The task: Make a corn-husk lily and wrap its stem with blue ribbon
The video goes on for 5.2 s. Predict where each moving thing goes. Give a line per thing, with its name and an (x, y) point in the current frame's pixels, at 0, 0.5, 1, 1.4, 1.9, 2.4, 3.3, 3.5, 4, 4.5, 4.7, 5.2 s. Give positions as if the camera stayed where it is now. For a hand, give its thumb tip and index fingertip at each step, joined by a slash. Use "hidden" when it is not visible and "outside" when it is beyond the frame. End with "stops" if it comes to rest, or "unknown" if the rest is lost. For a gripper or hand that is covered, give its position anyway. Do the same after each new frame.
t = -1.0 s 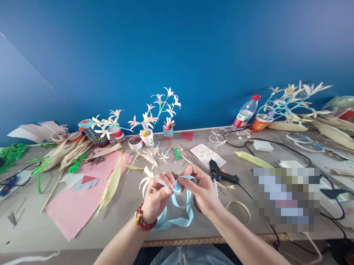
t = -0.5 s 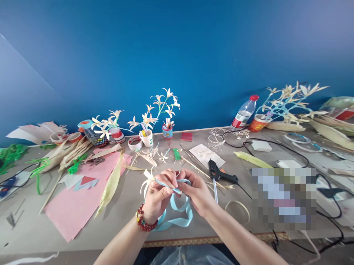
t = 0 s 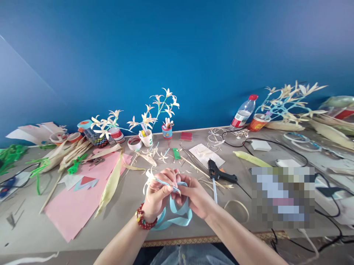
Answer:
corn-husk lily: (151, 177) (153, 171) (155, 171) (156, 173) (158, 174) (159, 182) (156, 191) (155, 193) (159, 208) (157, 203) (152, 190) (142, 167)
light blue ribbon: (178, 211) (176, 209) (178, 212) (178, 212) (178, 210) (180, 206) (179, 209) (179, 209) (178, 210) (181, 208) (179, 207) (172, 203)
left hand: (173, 187)/(172, 189) (172, 179)/(170, 182) (173, 178)/(170, 180) (173, 179)/(171, 181) (174, 181)/(172, 183) (177, 184)/(177, 185) (172, 186)/(176, 188) (174, 188)/(177, 190) (177, 199)/(182, 196) (176, 195)/(180, 194) (171, 185)/(174, 187) (160, 169)/(159, 170)
right hand: (173, 187)/(177, 188) (183, 184)/(183, 180) (183, 184)/(176, 182) (181, 185)/(176, 183) (185, 189)/(178, 190) (188, 182)/(188, 184) (187, 189)/(179, 188) (183, 194)/(182, 190) (183, 190)/(186, 196) (186, 194)/(182, 195) (195, 192)/(194, 194) (219, 182)/(221, 191)

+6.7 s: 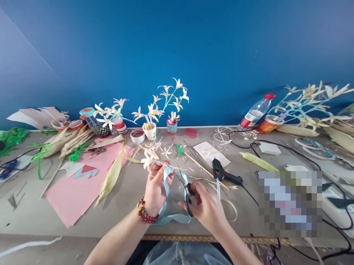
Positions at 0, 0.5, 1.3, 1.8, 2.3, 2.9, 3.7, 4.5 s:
corn-husk lily: (149, 160) (151, 160) (153, 160) (154, 160) (155, 160) (152, 161) (159, 166) (165, 165)
light blue ribbon: (168, 197) (169, 194) (169, 194) (168, 193) (169, 193) (173, 198) (181, 200) (184, 200)
black-handled scissors: (186, 190) (182, 186) (181, 185) (180, 184) (181, 185) (197, 183) (196, 187) (195, 191)
left hand: (166, 166)/(164, 167) (168, 166)/(166, 168) (169, 166)/(166, 168) (170, 167)/(167, 167) (171, 167)/(168, 168) (169, 167)/(167, 168) (178, 172)/(176, 174) (181, 173)/(180, 173)
right hand: (181, 201)/(192, 196) (178, 190)/(187, 188) (178, 187)/(185, 189) (177, 188)/(184, 189) (178, 188)/(183, 189) (195, 184)/(201, 184) (200, 190)/(203, 190) (186, 171)/(188, 178)

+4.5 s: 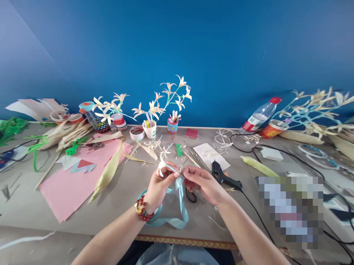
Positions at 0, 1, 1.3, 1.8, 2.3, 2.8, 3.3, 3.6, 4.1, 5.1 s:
corn-husk lily: (163, 164) (168, 169) (168, 169) (167, 168) (166, 169) (167, 169) (174, 161) (173, 161) (175, 163) (174, 164)
left hand: (179, 173)/(178, 173) (184, 177)/(183, 179) (183, 177)/(183, 178) (183, 176)/(181, 178) (183, 175)/(181, 177) (181, 175)/(181, 176) (181, 176)/(180, 177) (181, 174)/(179, 177) (175, 170)/(173, 171) (175, 171)/(173, 173)
right hand: (185, 173)/(186, 179) (186, 179)/(188, 182) (189, 175)/(188, 182) (186, 174)/(187, 184) (188, 175)/(187, 180) (186, 173)/(186, 179) (184, 176)/(185, 183) (185, 175)/(184, 184) (182, 179)/(184, 185) (193, 167)/(195, 177)

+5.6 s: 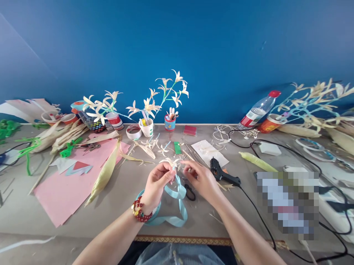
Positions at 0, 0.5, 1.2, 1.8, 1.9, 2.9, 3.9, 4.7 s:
black hot glue gun: (221, 173) (221, 173) (219, 174) (218, 172) (218, 172) (243, 165) (199, 173) (199, 172)
right hand: (183, 171)/(182, 173) (227, 176)/(225, 178) (226, 179)/(224, 171) (224, 178)/(220, 168) (224, 178)/(219, 169) (243, 169)/(231, 168) (204, 179)/(194, 182) (203, 178)/(194, 182)

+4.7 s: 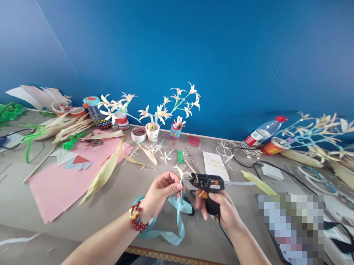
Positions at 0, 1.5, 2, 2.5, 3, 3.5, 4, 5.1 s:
black hot glue gun: (209, 187) (208, 185) (208, 184) (207, 186) (208, 186) (208, 186) (215, 186) (225, 182)
right hand: (208, 193)/(197, 195) (207, 192)/(197, 194) (208, 192)/(197, 194) (207, 194)/(196, 195) (208, 193)/(197, 194) (206, 193)/(196, 194) (213, 192)/(203, 193) (231, 189)/(230, 183)

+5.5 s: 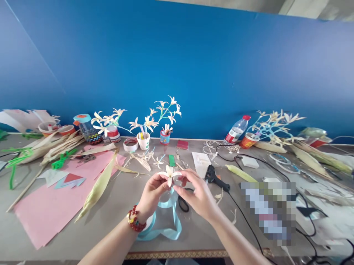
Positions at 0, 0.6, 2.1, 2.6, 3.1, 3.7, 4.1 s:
corn-husk lily: (170, 175) (168, 171) (156, 170) (155, 166) (153, 168) (155, 173) (159, 184)
black-handled scissors: (183, 202) (183, 202) (183, 202) (184, 196) (193, 185) (199, 205) (197, 178)
left hand: (170, 182)/(168, 180) (169, 178)/(167, 179) (167, 178)/(167, 178) (166, 177)/(165, 176) (166, 177)/(164, 178) (168, 180)/(166, 180) (173, 188)/(174, 186)
right hand: (176, 184)/(176, 179) (174, 186)/(181, 185) (181, 183)/(179, 187) (189, 199)/(190, 197) (192, 191)/(199, 192) (197, 216)/(204, 208) (187, 191)/(192, 182)

